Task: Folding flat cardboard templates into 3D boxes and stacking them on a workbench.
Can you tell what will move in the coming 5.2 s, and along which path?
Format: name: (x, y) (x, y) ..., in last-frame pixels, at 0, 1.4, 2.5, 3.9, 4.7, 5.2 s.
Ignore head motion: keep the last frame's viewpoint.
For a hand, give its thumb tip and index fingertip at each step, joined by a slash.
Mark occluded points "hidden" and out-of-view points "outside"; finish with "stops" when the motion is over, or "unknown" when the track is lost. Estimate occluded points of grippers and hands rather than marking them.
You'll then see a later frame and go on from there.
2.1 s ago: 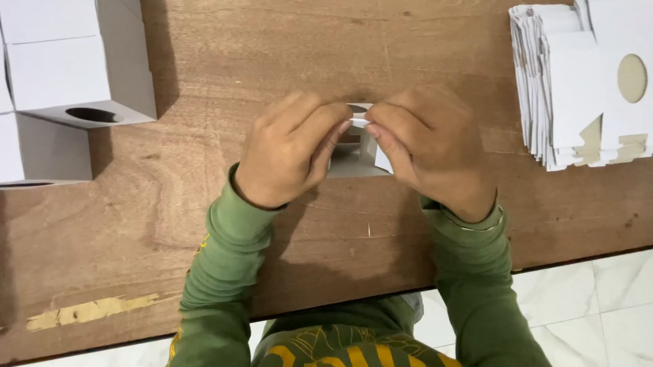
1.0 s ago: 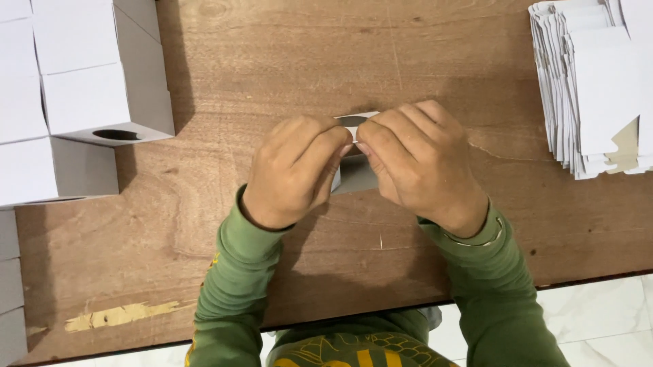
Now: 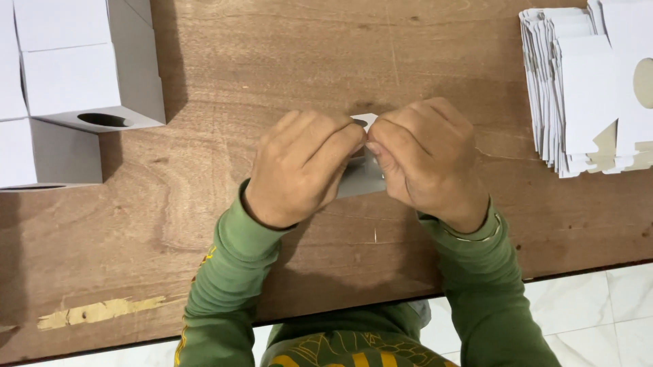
white cardboard box with oval hole: (361, 155) (347, 149) (355, 149) (363, 147) (358, 168) (371, 159)
left hand: (348, 136)/(361, 132) (343, 128)/(359, 125) (355, 129)/(361, 131) (364, 133)/(369, 139) (339, 133)/(351, 136) (323, 135)/(344, 132)
right hand: (376, 137)/(375, 134) (383, 128)/(387, 138) (376, 135)/(384, 134) (384, 136)/(392, 148) (395, 141)/(403, 142) (418, 136)/(430, 138)

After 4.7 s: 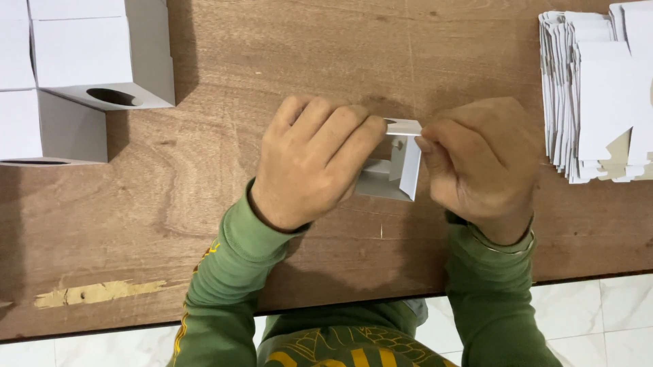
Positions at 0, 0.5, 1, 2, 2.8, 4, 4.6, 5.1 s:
white cardboard box with oval hole: (382, 158) (396, 150) (409, 155) (429, 184) (397, 135) (390, 112) (377, 114) (368, 81)
left hand: (366, 120)/(377, 124) (351, 120)/(370, 119) (371, 120)/(371, 119) (366, 142)/(357, 133) (356, 116)/(353, 109) (350, 83)/(350, 63) (344, 89)/(344, 72) (335, 79)/(336, 68)
right hand: (422, 132)/(428, 134) (446, 128)/(457, 132) (452, 131)/(456, 130) (483, 133)/(508, 137) (423, 117)/(465, 68) (443, 82)/(449, 76) (438, 85)/(430, 77) (392, 102)/(398, 74)

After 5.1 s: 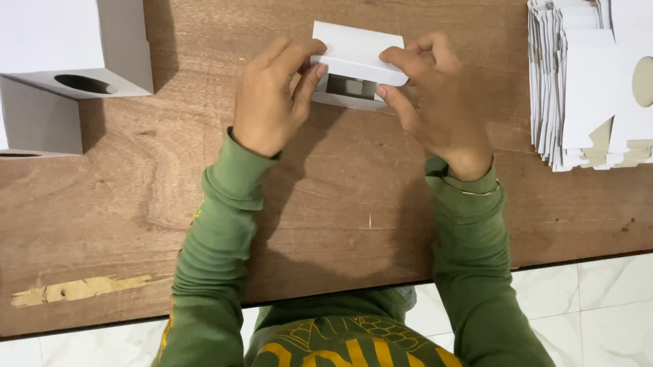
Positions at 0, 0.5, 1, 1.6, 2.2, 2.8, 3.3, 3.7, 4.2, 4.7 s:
white cardboard box with oval hole: (356, 65) (354, 58) (355, 57) (355, 59) (352, 53) (358, 64) (337, 62) (320, 66) (325, 72) (328, 88)
left hand: (321, 63)/(322, 51) (315, 69)/(319, 56) (315, 76)/(323, 60) (306, 78)/(310, 76) (317, 97)/(322, 67) (331, 119)/(320, 72) (340, 141)/(305, 61) (335, 137)/(283, 61) (317, 113)/(290, 61) (328, 124)/(318, 103)
right hand: (381, 88)/(386, 58) (379, 80)/(380, 62) (380, 86)/(381, 74) (379, 86)/(391, 90) (359, 100)/(387, 72) (357, 119)/(410, 54) (353, 128)/(392, 87) (327, 165)/(324, 133) (356, 116)/(380, 90) (368, 126)/(365, 112)

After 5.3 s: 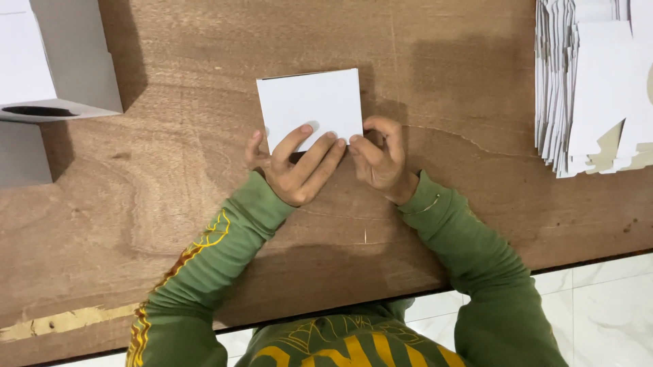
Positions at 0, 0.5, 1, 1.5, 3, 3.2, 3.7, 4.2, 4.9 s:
left hand: (333, 145)/(346, 145) (335, 136)/(344, 139) (334, 137)/(341, 139) (335, 143)/(340, 139) (317, 147)/(324, 138) (317, 141)/(322, 137) (310, 142)/(313, 136) stops

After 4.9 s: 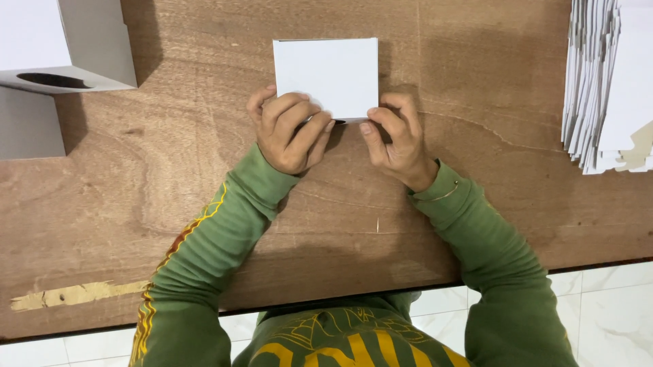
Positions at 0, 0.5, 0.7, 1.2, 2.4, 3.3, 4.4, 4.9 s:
left hand: (331, 121)/(330, 116) (328, 120)/(327, 115) (322, 122)/(318, 110) (316, 120)/(311, 105) (320, 120)/(311, 103) (319, 120)/(313, 104) (349, 128)/(355, 130) (345, 123)/(353, 129)
right hand: (368, 122)/(370, 110) (365, 121)/(372, 110) (368, 121)/(372, 109) (369, 121)/(371, 109) (362, 122)/(371, 108) (360, 125)/(371, 112) (360, 131)/(358, 125) (365, 128)/(360, 127)

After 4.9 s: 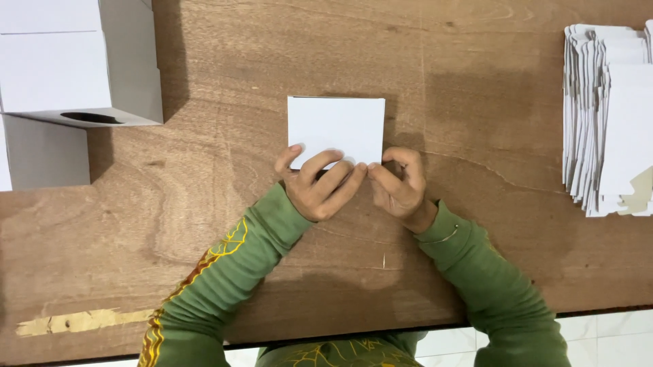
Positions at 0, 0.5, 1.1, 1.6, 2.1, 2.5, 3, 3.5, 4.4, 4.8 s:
white cardboard box with oval hole: (336, 133) (334, 128) (336, 118) (348, 113) (350, 114) (358, 147) (341, 126) (149, 182) (103, 149) (92, 151)
left hand: (356, 165)/(363, 170) (351, 163)/(356, 162) (326, 150)/(329, 149) (316, 143)/(313, 138) (343, 163)/(298, 86) (322, 177)/(303, 165) (330, 158)/(294, 107) (167, 214)/(70, 208) (137, 183)/(53, 181) (127, 187)/(37, 191)
right hand: (373, 167)/(368, 166) (373, 162)/(367, 158) (374, 160)/(370, 155) (377, 158)/(384, 147) (359, 167)/(403, 108) (359, 179)/(410, 174) (349, 176)/(388, 131) (225, 225)/(204, 180) (178, 206)/(159, 155) (174, 208)/(161, 152)

